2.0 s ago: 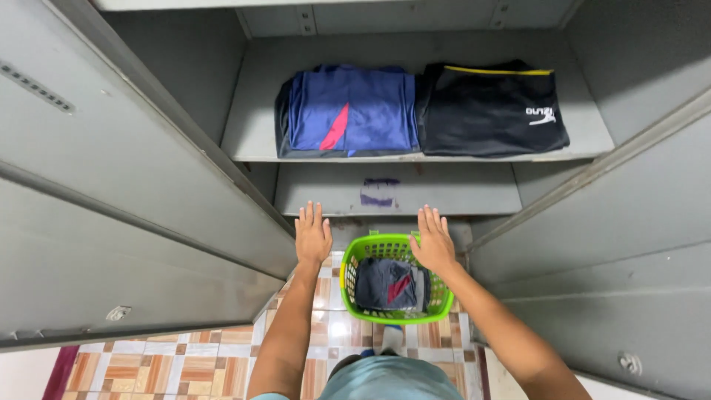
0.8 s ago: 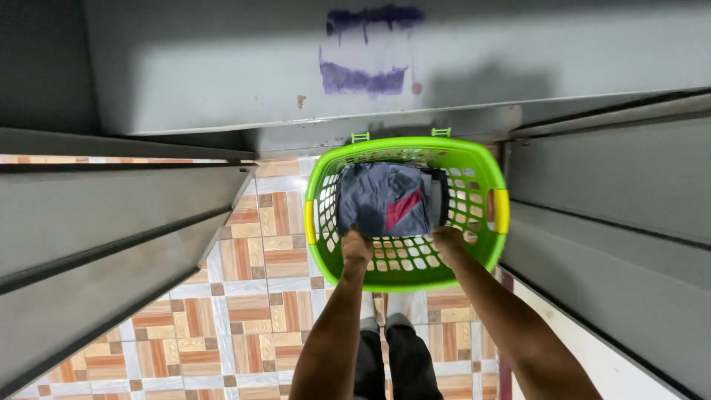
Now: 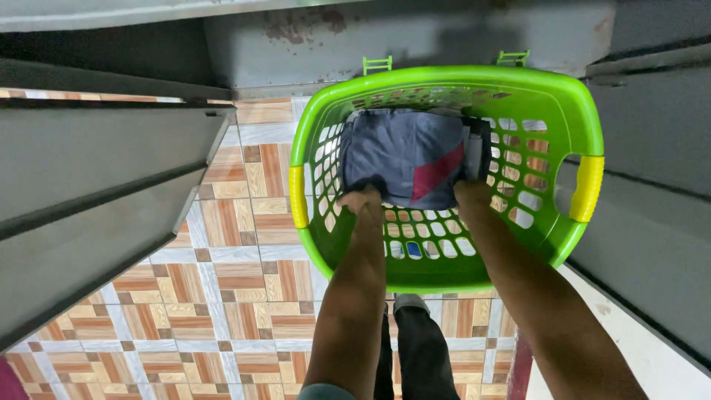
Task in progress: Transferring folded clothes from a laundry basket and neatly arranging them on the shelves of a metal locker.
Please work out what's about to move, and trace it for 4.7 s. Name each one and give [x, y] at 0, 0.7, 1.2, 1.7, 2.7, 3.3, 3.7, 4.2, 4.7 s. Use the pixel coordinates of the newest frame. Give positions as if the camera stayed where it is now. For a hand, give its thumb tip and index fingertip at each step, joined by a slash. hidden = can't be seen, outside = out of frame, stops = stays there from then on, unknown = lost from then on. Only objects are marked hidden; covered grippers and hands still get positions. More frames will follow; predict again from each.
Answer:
grey satin shorts with red stripe: [404, 158] [414, 162] [424, 165] [432, 180] [463, 316] hidden hidden hidden hidden
left hand: [352, 189]/[353, 213] [379, 175]/[358, 172] [398, 177]/[390, 162] [397, 211]/[384, 182] unknown
right hand: [460, 186]/[465, 190] [447, 170]/[461, 172] [455, 179]/[456, 174] [471, 201]/[470, 193] outside unknown

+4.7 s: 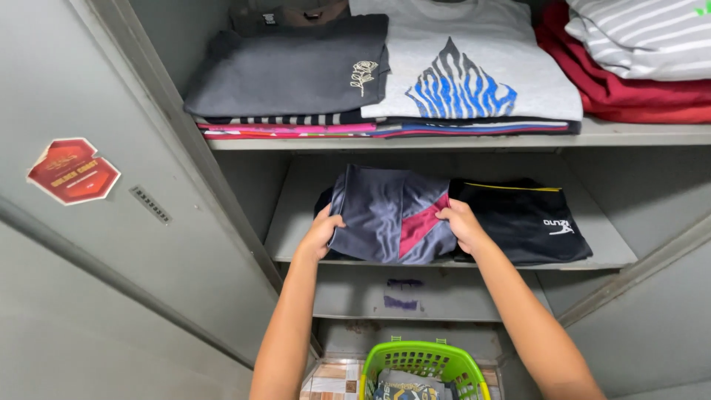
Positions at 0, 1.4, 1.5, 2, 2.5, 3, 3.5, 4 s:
left hand: [344, 227]/[348, 204] [336, 197]/[327, 195] [350, 202]/[344, 197] [374, 222]/[370, 206] [360, 233]/[358, 219] [378, 276]/[377, 261] [395, 325]/[395, 309] [390, 366]/[390, 350]
right hand: [436, 214]/[430, 205] [422, 193]/[431, 188] [410, 197]/[413, 191] [389, 218]/[397, 201] [415, 227]/[419, 211] [448, 262]/[446, 258] [462, 315]/[459, 312] [458, 369]/[455, 361]

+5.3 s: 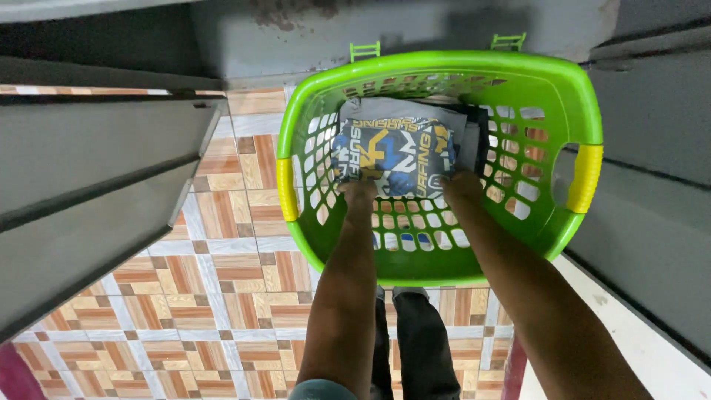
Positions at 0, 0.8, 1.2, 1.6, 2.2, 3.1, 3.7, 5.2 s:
surfing print shorts: [397, 157] [397, 150] [400, 158] [416, 175] [419, 194] hidden hidden hidden
left hand: [377, 186]/[353, 190] [357, 180]/[356, 168] [366, 171]/[363, 167] [379, 197]/[371, 179] [362, 226]/[359, 199] unknown
right hand: [442, 181]/[449, 189] [442, 144]/[459, 157] [435, 166]/[450, 162] [451, 182]/[465, 165] [484, 214]/[487, 187] unknown

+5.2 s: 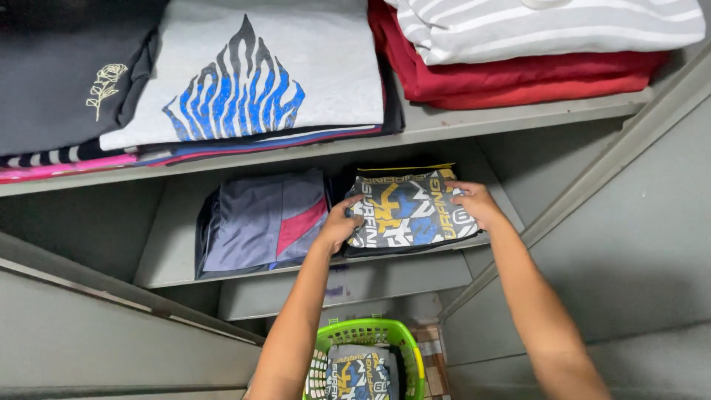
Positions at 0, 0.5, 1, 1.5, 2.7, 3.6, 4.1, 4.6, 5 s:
left hand: [365, 222]/[365, 195] [387, 212]/[383, 193] [408, 226]/[380, 199] [393, 241]/[361, 220] [321, 373]/[305, 347] [328, 368]/[318, 363] [333, 380]/[324, 374] [341, 387]/[325, 381] [342, 377]/[327, 372]
right hand: [452, 202]/[447, 181] [437, 191]/[431, 179] [406, 216]/[413, 188] [439, 205]/[445, 190] [372, 353]/[374, 346] [381, 372]/[383, 367] [369, 368]/[373, 366] [368, 366]/[373, 366] [384, 361]/[387, 363]

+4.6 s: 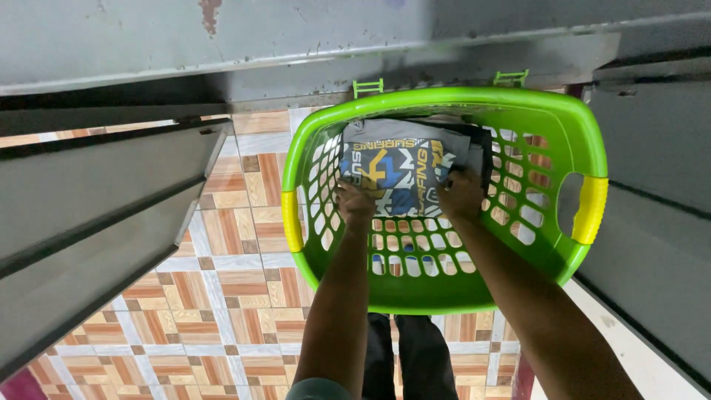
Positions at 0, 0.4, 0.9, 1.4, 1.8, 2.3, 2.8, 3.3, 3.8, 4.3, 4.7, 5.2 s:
surfing print shorts: [400, 176] [427, 174] [428, 175] [429, 199] [433, 232] [446, 359] hidden hidden hidden hidden hidden hidden
left hand: [373, 200]/[342, 186] [378, 195]/[347, 182] [395, 182]/[383, 175] [386, 196]/[381, 185] [371, 309]/[367, 251] outside unknown
right hand: [438, 184]/[448, 183] [477, 177]/[481, 179] [466, 184]/[467, 186] [482, 219]/[487, 206] [505, 255]/[501, 240] outside unknown

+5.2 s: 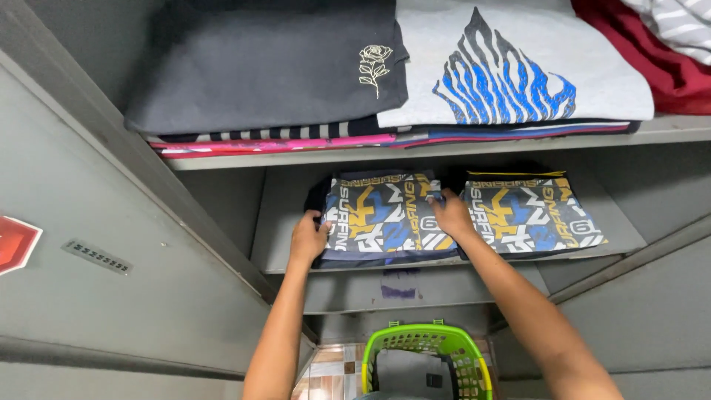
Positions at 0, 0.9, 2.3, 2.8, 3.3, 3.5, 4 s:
left hand: [328, 224]/[319, 216] [348, 262]/[352, 254] [375, 217]/[357, 194] [388, 237]/[375, 215] [368, 246]/[342, 225] [374, 245]/[365, 224] [355, 203]/[346, 183]
right hand: [430, 199]/[440, 195] [449, 258]/[444, 253] [409, 194]/[420, 182] [385, 233]/[396, 206] [413, 236]/[427, 212] [415, 234]/[418, 217] [407, 208]/[410, 192]

